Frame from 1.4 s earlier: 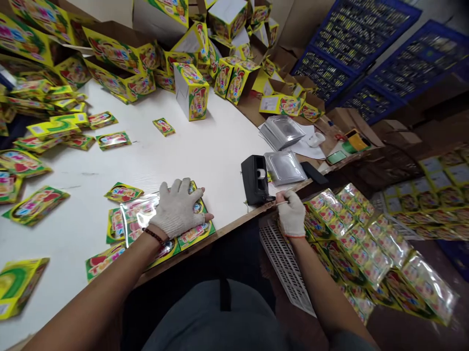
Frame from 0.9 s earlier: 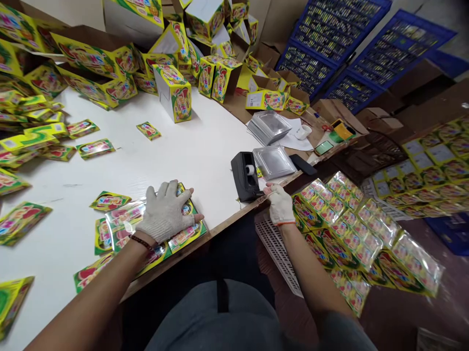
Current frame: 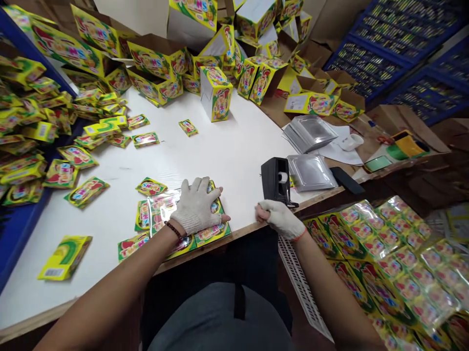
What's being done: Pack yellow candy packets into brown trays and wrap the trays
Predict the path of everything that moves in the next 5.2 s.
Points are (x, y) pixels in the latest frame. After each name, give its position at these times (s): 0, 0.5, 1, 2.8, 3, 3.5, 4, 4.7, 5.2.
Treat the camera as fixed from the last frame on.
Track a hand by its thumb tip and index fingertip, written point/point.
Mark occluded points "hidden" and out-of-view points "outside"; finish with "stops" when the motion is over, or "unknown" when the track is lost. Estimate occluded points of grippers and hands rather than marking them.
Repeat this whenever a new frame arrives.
plastic-wrapped tray of candy packets: (189, 220) (189, 218) (193, 224) (208, 194) (208, 188) stops
left hand: (228, 217)/(221, 189) (219, 204)/(221, 189) (216, 211)/(220, 193) (204, 224)/(209, 224) (206, 219)/(211, 219) (207, 220)/(212, 219) (211, 223)/(219, 210) (209, 195)/(206, 189) (201, 224)/(207, 215)
right hand: (255, 210)/(261, 221) (222, 205)/(230, 206) (222, 215)/(219, 201) (294, 204)/(292, 205) (299, 213)/(295, 215) (272, 223)/(272, 231) (225, 215)/(227, 223) (228, 207)/(232, 213) (229, 191)/(229, 179)

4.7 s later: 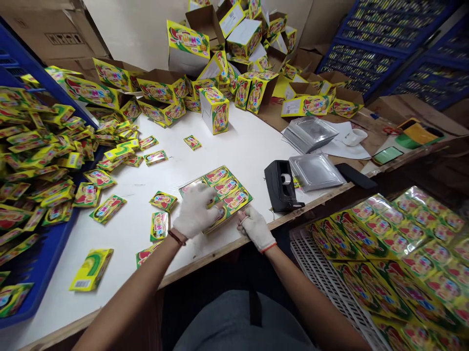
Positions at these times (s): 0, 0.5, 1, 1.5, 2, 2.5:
plastic-wrapped tray of candy packets: (216, 198) (217, 197) (219, 189) stops
left hand: (216, 202)/(213, 196) (211, 230)/(215, 221) (223, 217)/(227, 218) (226, 214)/(230, 213) (224, 217)/(228, 217) (226, 218)/(229, 219)
right hand: (235, 212)/(240, 218) (235, 197)/(234, 185) (306, 193)/(301, 195) (307, 207)/(306, 215) (295, 208)/(299, 215) (256, 216)/(260, 223)

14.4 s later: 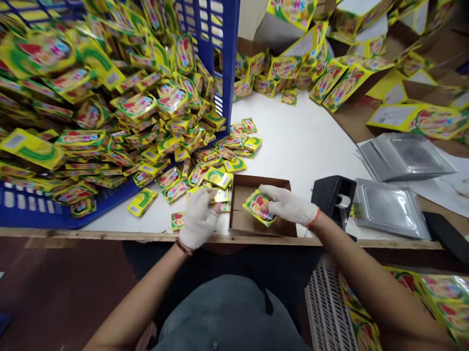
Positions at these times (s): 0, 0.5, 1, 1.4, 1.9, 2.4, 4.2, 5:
yellow candy packet: (260, 208) (242, 225) stops
yellow candy packet: hidden (201, 186) (248, 188) (242, 210) stops
yellow candy packet: (218, 195) (218, 195) (218, 195) (216, 195) (212, 201) (226, 200) hidden (241, 193)
yellow candy packet: hidden hidden hidden hidden hidden hidden (232, 191) (269, 225)
left hand: (221, 207)/(220, 194) (200, 194)/(197, 187) (242, 207)/(237, 203) (212, 206)/(214, 192) (205, 198)/(205, 194) (210, 189)/(224, 197) (228, 191)/(226, 194) (216, 214)/(220, 203)
right hand: (257, 211)/(250, 203) (241, 222)/(240, 217) (248, 197)/(242, 192) (233, 208)/(233, 208) (244, 218)/(244, 207) (247, 206)/(242, 202) (246, 199)/(243, 200) (274, 225)/(266, 223)

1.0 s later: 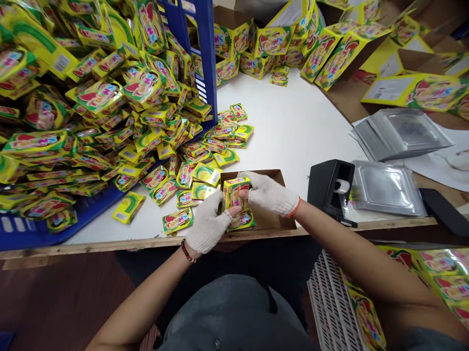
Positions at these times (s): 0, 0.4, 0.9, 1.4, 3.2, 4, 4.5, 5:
yellow candy packet: (236, 192) (235, 209) stops
yellow candy packet: (204, 191) (207, 192) (202, 199) (216, 200) hidden (231, 190) stops
yellow candy packet: hidden hidden hidden hidden (222, 188) (266, 218) (267, 218) (261, 220)
yellow candy packet: hidden hidden hidden hidden hidden (210, 197) (205, 196) (258, 209)
left hand: (235, 205)/(230, 200) (205, 204)/(205, 188) (194, 197)/(195, 192) (197, 189)/(215, 195) (219, 188)/(216, 191) (209, 212)/(212, 200) (201, 205)/(203, 197) (226, 216)/(235, 203)
right hand: (241, 193)/(234, 187) (227, 203)/(227, 203) (239, 213)/(238, 201) (242, 200)/(237, 196) (240, 193)/(237, 193) (271, 217)/(263, 215) (264, 221)/(261, 219) (243, 200)/(234, 209)

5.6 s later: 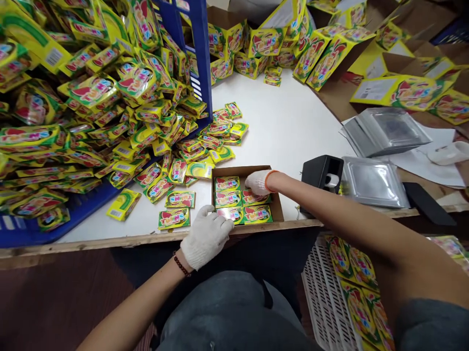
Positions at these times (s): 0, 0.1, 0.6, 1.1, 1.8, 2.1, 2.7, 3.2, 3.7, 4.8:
yellow candy packet: (255, 197) (249, 196) (250, 199) (242, 199) stops
yellow candy packet: (180, 200) (180, 200) (180, 204) (209, 179) (245, 183) stops
yellow candy packet: (199, 171) (199, 171) (199, 171) (199, 171) (199, 171) (199, 171) (198, 171) (197, 196) (220, 218) hidden
yellow candy packet: (174, 218) (174, 218) (174, 218) (174, 218) (174, 218) (174, 218) (174, 218) (171, 223) (169, 225) (245, 216)
left hand: (227, 228)/(230, 226) (221, 232)/(226, 229) (184, 206)/(184, 197) (212, 186)/(204, 173) (252, 217)/(243, 217) (248, 220)/(244, 208) (193, 180)/(200, 173) (199, 201)/(197, 196) (173, 221)/(172, 221) (229, 208)/(228, 210)
right hand: (258, 196)/(252, 193) (252, 197)/(247, 193) (244, 194)/(241, 192) (225, 180)/(219, 177) (245, 177)/(242, 176) (242, 176)/(241, 177) (243, 194)/(240, 189) (219, 195)/(208, 192) (229, 212)/(226, 212) (258, 210)/(254, 208)

